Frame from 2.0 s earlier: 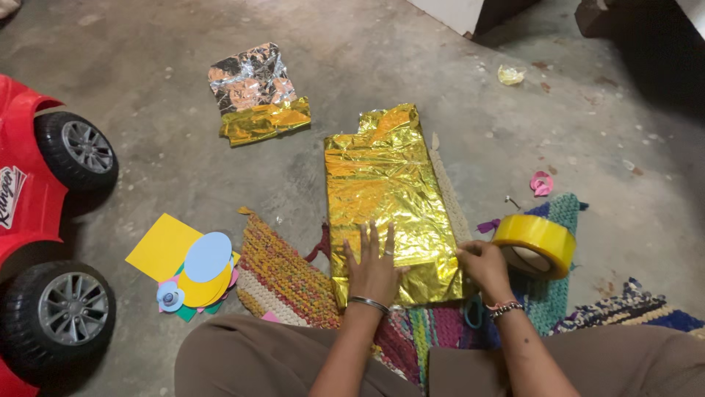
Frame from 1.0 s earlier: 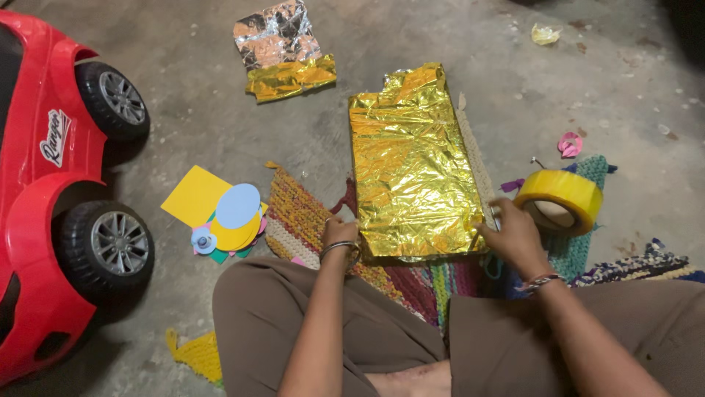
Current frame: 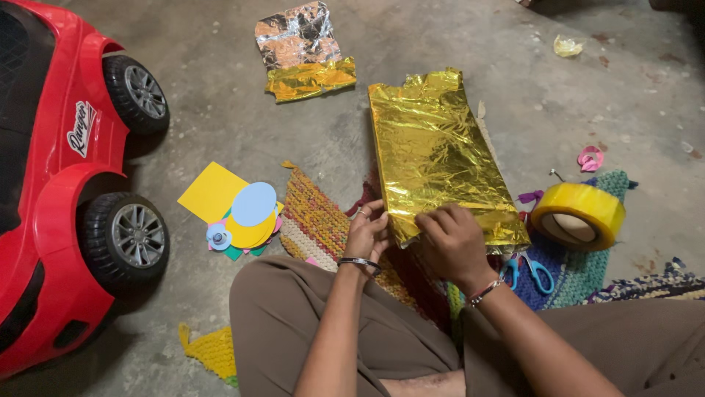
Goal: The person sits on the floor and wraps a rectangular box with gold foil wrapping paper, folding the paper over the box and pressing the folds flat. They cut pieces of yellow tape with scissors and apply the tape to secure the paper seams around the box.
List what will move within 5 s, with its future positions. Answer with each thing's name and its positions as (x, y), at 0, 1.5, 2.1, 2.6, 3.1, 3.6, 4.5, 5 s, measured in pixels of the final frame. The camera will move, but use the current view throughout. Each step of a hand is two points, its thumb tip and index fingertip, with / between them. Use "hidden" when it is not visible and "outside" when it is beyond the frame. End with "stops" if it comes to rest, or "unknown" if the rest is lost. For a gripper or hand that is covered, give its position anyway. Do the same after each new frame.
left hand: (386, 214)/(386, 203) (405, 218)/(389, 193) (403, 217)/(389, 195) (403, 207)/(391, 197) (408, 212)/(394, 199) (413, 213)/(396, 200) stops
right hand: (420, 232)/(417, 217) (436, 212)/(432, 205) (423, 242)/(427, 227) (425, 246)/(425, 233) (424, 241)/(428, 236) (433, 220)/(459, 182) (424, 212)/(432, 207) (422, 223)/(429, 216)

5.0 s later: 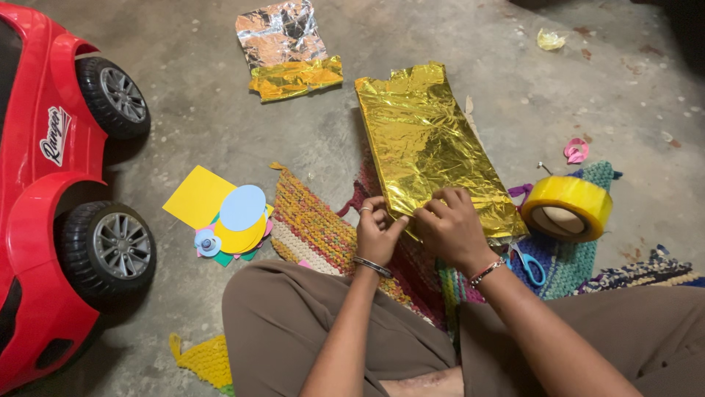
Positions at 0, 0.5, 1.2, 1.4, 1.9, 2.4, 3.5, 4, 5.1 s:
right hand: (413, 224)/(419, 216) (416, 220)/(420, 211) (423, 219)/(421, 209) (420, 219)/(419, 210) (416, 220)/(419, 211) (423, 222)/(417, 212) (423, 239)/(418, 220) (423, 241)/(417, 221) (411, 235)/(414, 224)

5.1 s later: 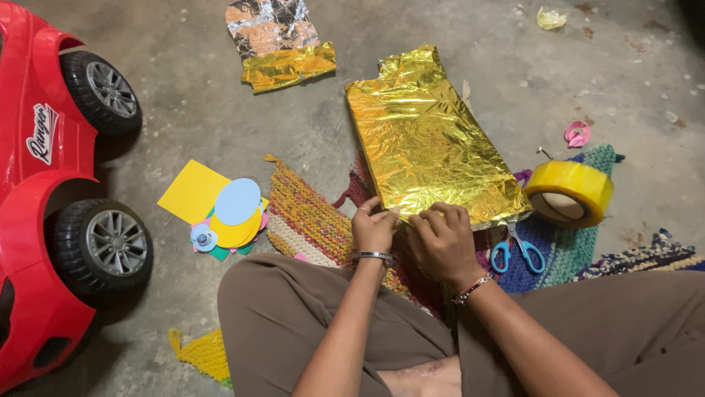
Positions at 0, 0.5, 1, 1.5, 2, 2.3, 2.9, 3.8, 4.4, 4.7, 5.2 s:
left hand: (397, 208)/(383, 197) (397, 211)/(382, 200) (398, 218)/(382, 205) (384, 226)/(386, 213) (399, 230)/(406, 222) (400, 232)/(405, 225) (401, 230)/(401, 226) (399, 223)/(398, 221) (399, 224)/(398, 220) (389, 211)/(394, 215) (392, 216)/(392, 215)
right hand: (409, 228)/(413, 217) (414, 233)/(413, 218) (414, 235)/(413, 221) (420, 239)/(419, 231) (419, 245)/(423, 238) (419, 244)/(423, 239) (430, 224)/(433, 216) (428, 244)/(416, 218) (417, 230)/(405, 210) (415, 225)/(410, 215) (411, 220)/(415, 214)

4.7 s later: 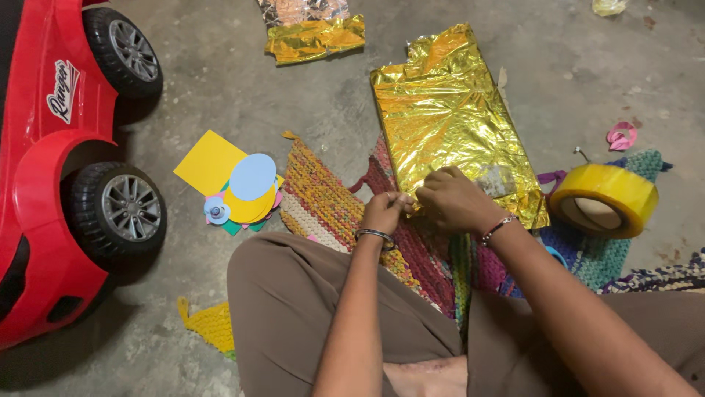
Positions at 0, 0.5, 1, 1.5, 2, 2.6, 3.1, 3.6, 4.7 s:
left hand: (406, 196)/(411, 201) (408, 201)/(408, 201) (410, 207)/(409, 203) (408, 205)/(404, 198) (418, 208)/(407, 210) stops
right hand: (431, 214)/(428, 202) (428, 208)/(433, 202) (426, 202)/(429, 198) (426, 198)/(430, 195) (427, 206)/(427, 197) (513, 206)/(501, 176) (508, 221)/(503, 184) (492, 238)/(474, 183) (486, 209)/(482, 183)

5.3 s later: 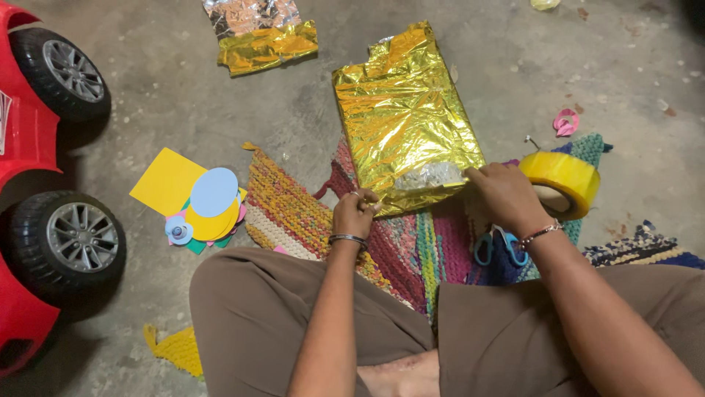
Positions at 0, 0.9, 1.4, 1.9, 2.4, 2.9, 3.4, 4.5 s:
left hand: (379, 208)/(374, 201) (380, 208)/(376, 201) (380, 207)/(376, 201) (380, 208)/(373, 202) (382, 207)/(376, 201) (380, 214)/(375, 202) (382, 217)/(383, 212) (365, 214)/(369, 211)
right hand: (473, 193)/(470, 178) (467, 179)/(466, 157) (471, 173)/(470, 155) (402, 205)/(395, 183) (399, 202)/(392, 188) (402, 208)/(399, 201) (401, 221)/(402, 210) (501, 218)/(480, 185)

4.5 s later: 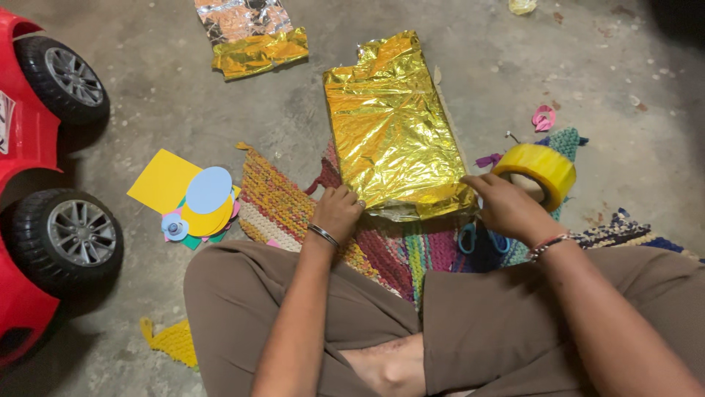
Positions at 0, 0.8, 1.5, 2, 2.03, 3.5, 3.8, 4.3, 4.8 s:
left hand: (356, 209)/(360, 206) (357, 212)/(355, 213) (433, 209)/(435, 186) (431, 205)/(432, 197) (431, 205)/(432, 197) (430, 191)/(434, 207) (449, 185)/(429, 184) (435, 188)/(424, 172) (380, 203)/(379, 193)
right hand: (485, 209)/(464, 178) (479, 219)/(476, 190) (467, 223)/(477, 201) (460, 207)/(466, 193) (458, 208)/(465, 193) (461, 211)/(464, 201) (457, 212)/(456, 203) (466, 207)/(463, 188) (467, 195)/(461, 183)

